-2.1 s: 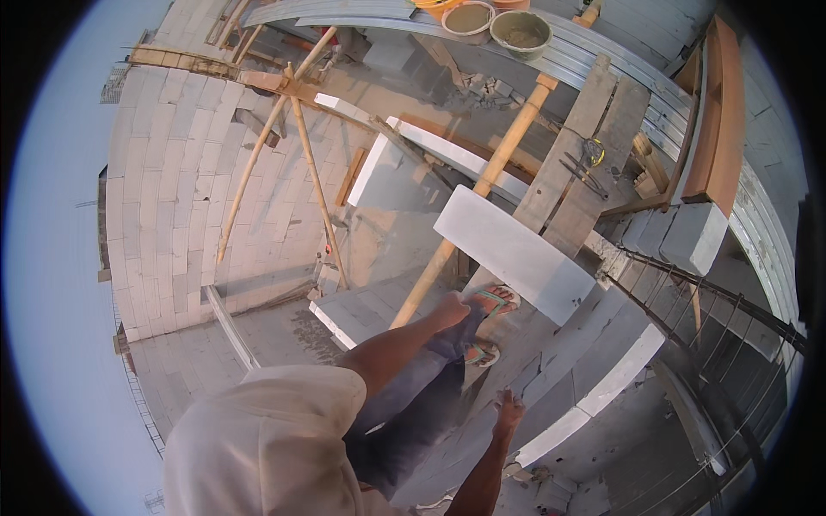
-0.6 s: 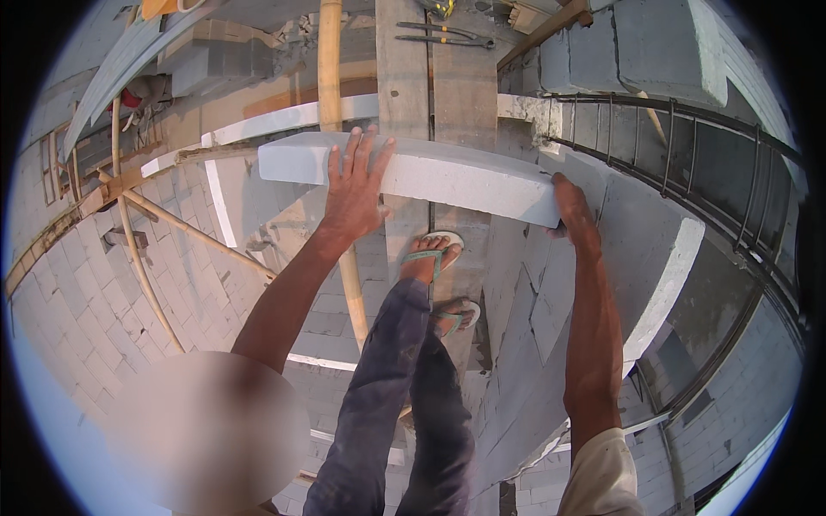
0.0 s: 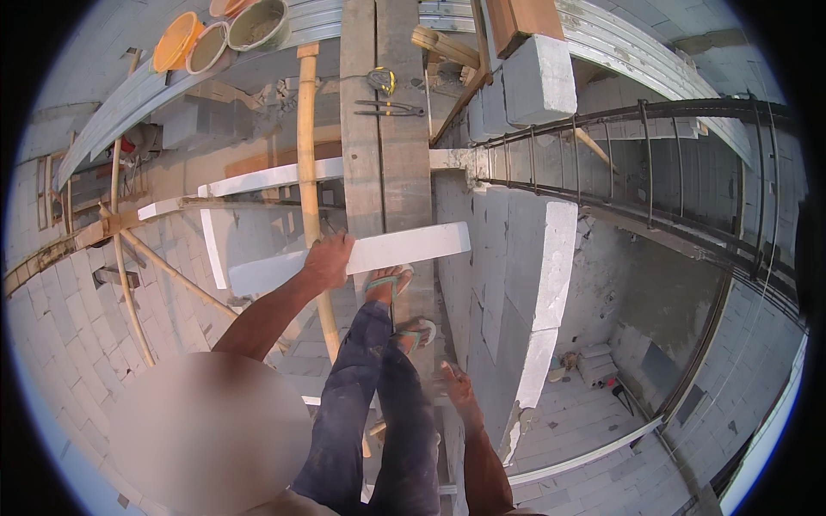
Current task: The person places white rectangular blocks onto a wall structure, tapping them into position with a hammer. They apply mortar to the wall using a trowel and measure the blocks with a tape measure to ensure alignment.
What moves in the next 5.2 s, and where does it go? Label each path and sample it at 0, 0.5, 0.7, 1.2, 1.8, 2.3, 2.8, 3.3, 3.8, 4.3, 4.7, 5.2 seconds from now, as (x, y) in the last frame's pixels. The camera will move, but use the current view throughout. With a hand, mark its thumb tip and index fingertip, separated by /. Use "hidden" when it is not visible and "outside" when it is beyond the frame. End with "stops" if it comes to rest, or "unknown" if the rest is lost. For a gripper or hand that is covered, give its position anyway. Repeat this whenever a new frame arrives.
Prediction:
white rectangular block: (354, 257) (300, 375) (281, 375) (437, 393) (525, 477) (514, 488) (510, 481) (510, 489) (511, 485) (513, 498) stops
left hand: (337, 271)/(344, 244) (254, 419)/(239, 379) (236, 425)/(217, 378) (331, 417)/(380, 376) (506, 473)/(541, 461) (513, 477)/(534, 474) (509, 470)/(530, 469) (503, 481)/(527, 479) (497, 474)/(527, 483) (489, 493)/(520, 499) stops
right hand: (442, 365)/(440, 365) (415, 494)/(411, 482) (413, 485)/(405, 477) (374, 478)/(366, 467) (298, 456)/(293, 444) (280, 457)/(278, 447) (274, 455)/(271, 445) (329, 494)/(324, 480) outside outside outside outside

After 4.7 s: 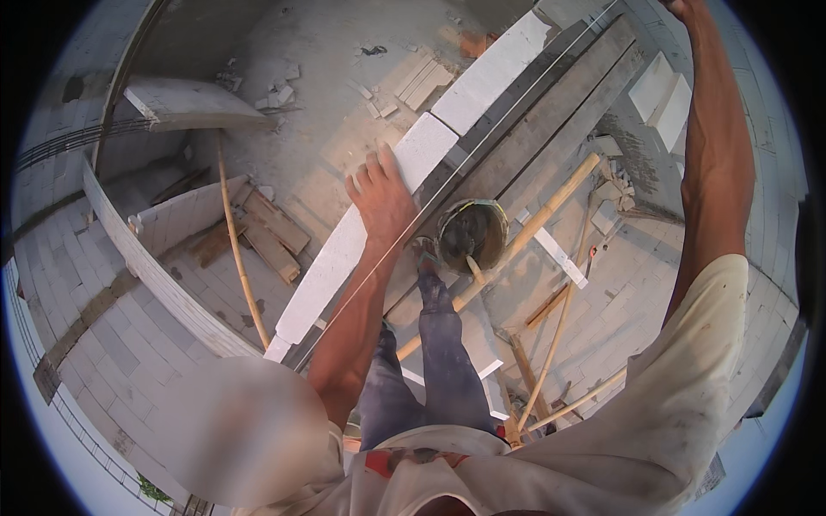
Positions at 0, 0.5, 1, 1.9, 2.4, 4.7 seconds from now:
white rectangular block: (359, 219) (366, 218) (358, 215) (356, 224) (350, 231) (339, 258)
claw hammer with wooden handle: (643, 108) (611, 214) (494, 189) (468, 168) (468, 157) (446, 208)
left hand: (413, 187)/(381, 144) (418, 186)/(388, 144) (418, 186)/(390, 146) (416, 184)/(392, 145) (421, 177)/(392, 138) (390, 234)/(380, 198)
right hand: outside (581, 253)/(573, 245) (489, 227)/(498, 192) (486, 215)/(475, 175) (489, 200)/(475, 165) (454, 252)/(443, 219)

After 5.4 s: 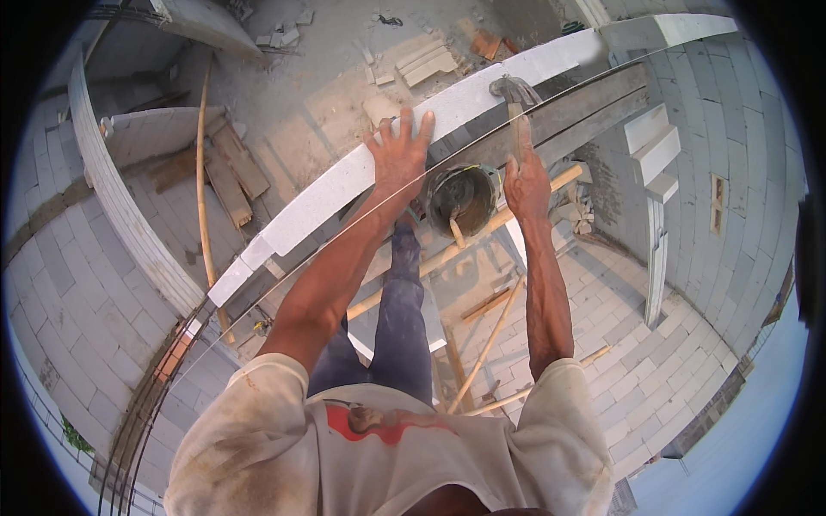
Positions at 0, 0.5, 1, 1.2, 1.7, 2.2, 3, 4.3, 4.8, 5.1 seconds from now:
white rectangular block: (370, 161) (371, 162) (356, 175) (355, 172) (353, 172) (369, 160) (385, 143) (410, 132) stops
claw hammer with wooden handle: (519, 123) (514, 123) (502, 122) (497, 127) (497, 124) (477, 209) (452, 298) (337, 299) (343, 298) (343, 293)
mortar trowel: (456, 228) (456, 228) (456, 228) (456, 228) (456, 228) (456, 228) (456, 228) (452, 209) (439, 205) (441, 211)
left hand: (409, 153)/(430, 118) (415, 152)/(434, 117) (419, 149)/(433, 113) (419, 149)/(433, 113) (418, 148)/(432, 113) (412, 146)/(428, 109) (415, 161)/(422, 118) (345, 308)/(338, 308) (352, 304)/(338, 302) (350, 298)/(335, 300)
right hand: (511, 160)/(524, 123) (509, 164)/(527, 130) (499, 163)/(513, 126) (497, 169)/(509, 131) (501, 166)/(512, 126) (496, 167)/(506, 125) (437, 308)/(441, 306) (451, 220)/(457, 217) (437, 217)/(440, 215) (442, 229)/(448, 228)

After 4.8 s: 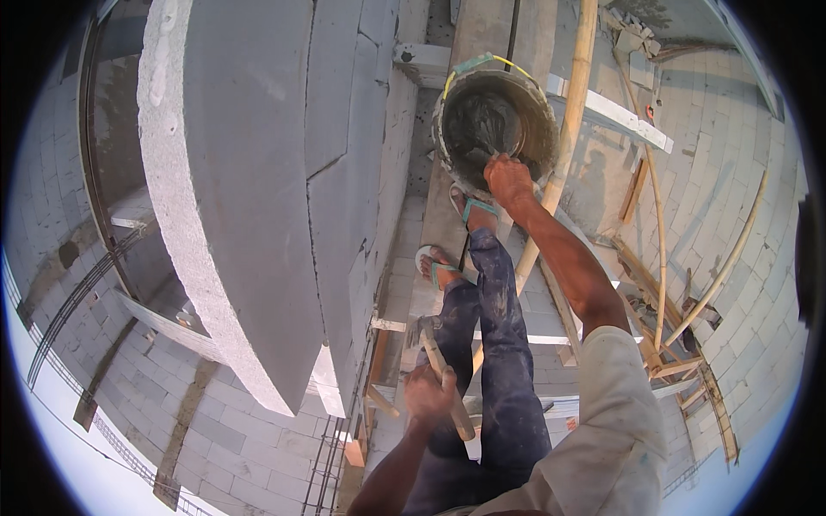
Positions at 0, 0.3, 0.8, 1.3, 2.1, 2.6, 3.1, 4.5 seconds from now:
claw hammer with wooden handle: (440, 366) (438, 359) (439, 343) (444, 337) (448, 349) (447, 355) (448, 344) (453, 345)
mortar trowel: (488, 155) (494, 163) outside hidden (523, 143) (499, 159) (495, 162) outside
left hand: (453, 371)/(440, 372) (447, 365)/(436, 370) (459, 350)/(445, 349) (465, 348)/(451, 348) (461, 354)/(449, 363) (458, 359)/(445, 365) (461, 356)/(445, 361) (467, 352)/(456, 359)
right hand: (496, 174)/(498, 167) (509, 188)/(519, 177) outside outside (544, 186)/(550, 176) (508, 181)/(508, 182) (514, 194)/(523, 183) outside

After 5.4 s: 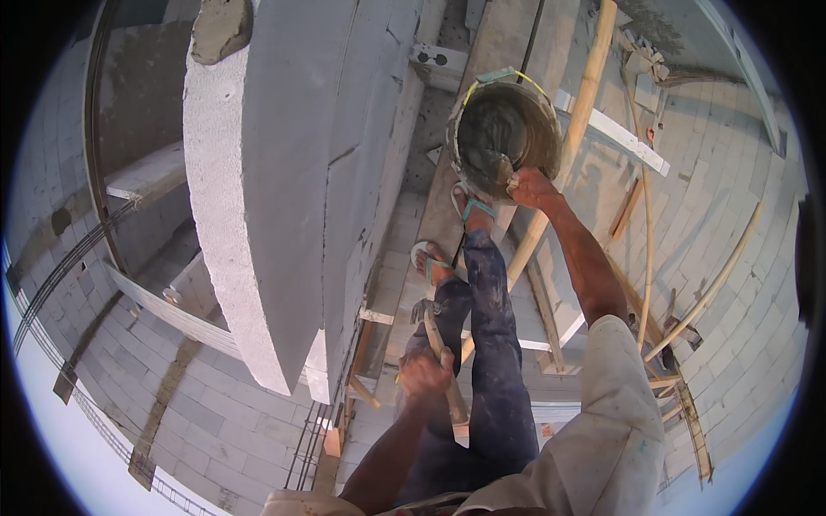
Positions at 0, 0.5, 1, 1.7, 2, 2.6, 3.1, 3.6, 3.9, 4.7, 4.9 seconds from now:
claw hammer with wooden handle: (436, 342) (438, 335) (440, 339) (435, 342) (437, 342) (442, 338) (440, 331) (441, 340) (436, 338) (439, 327) (444, 322)
mortar trowel: (505, 173) (446, 100) (348, 188) (523, 148) (505, 168) (474, 137) (238, 74) (317, 344) (515, 176) (500, 169) (516, 135)
left hand: (446, 349)/(433, 357) (450, 348)/(437, 352) (452, 347)/(441, 355) (447, 351)/(433, 359) (448, 350)/(435, 358) (452, 348)/(438, 352) (454, 346)/(440, 350) (451, 346)/(440, 350) (448, 347)/(433, 351) (452, 340)/(437, 346) (457, 336)/(442, 342)
right hand: (510, 188)/(514, 185) (466, 172)/(466, 167) (431, 195)/(417, 175) (528, 167)/(529, 165) (515, 190)/(517, 186) (504, 199)/(508, 186) (356, 36)/(292, 3) (407, 314)/(385, 293) (523, 213)/(532, 210) (517, 202)/(529, 195) (537, 180)/(552, 173)

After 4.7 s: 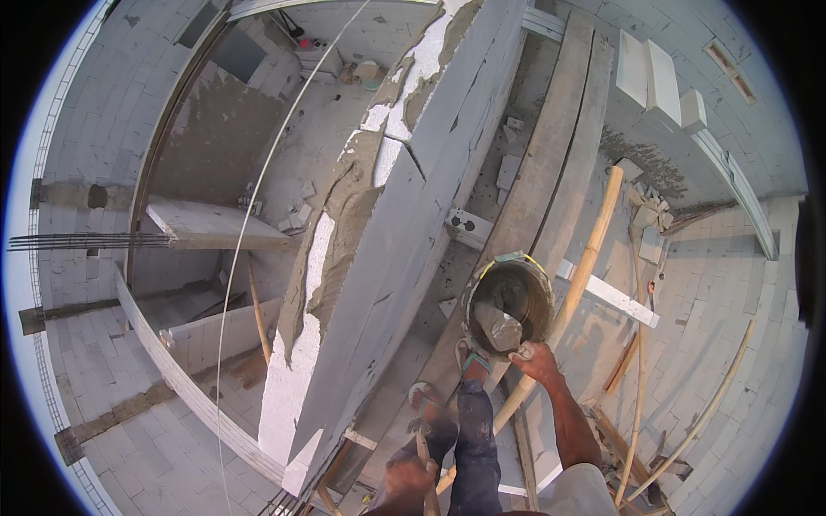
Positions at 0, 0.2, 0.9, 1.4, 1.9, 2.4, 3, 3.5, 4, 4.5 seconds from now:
claw hammer with wooden handle: (423, 450) (429, 447) (434, 438) (440, 439) (435, 447) (413, 451) (437, 480) outside hidden hidden
mortar trowel: (501, 330) (517, 306) (519, 15) outside (633, 129) (508, 347) (496, 355) stops
left hand: (434, 462)/(418, 466) (438, 459)/(423, 463) (453, 450)/(441, 459) (459, 450)/(444, 460) (445, 453)/(433, 460) (425, 460)/(411, 453) outside (331, 474)/(329, 465) (355, 505)/(360, 487) (330, 513)/(336, 492)
right hand: (510, 358)/(521, 354) (528, 341)/(541, 337) (567, 23)/(570, 8) outside (631, 169)/(644, 158) (480, 379)/(497, 370) (440, 460)/(434, 462) outside outside outside

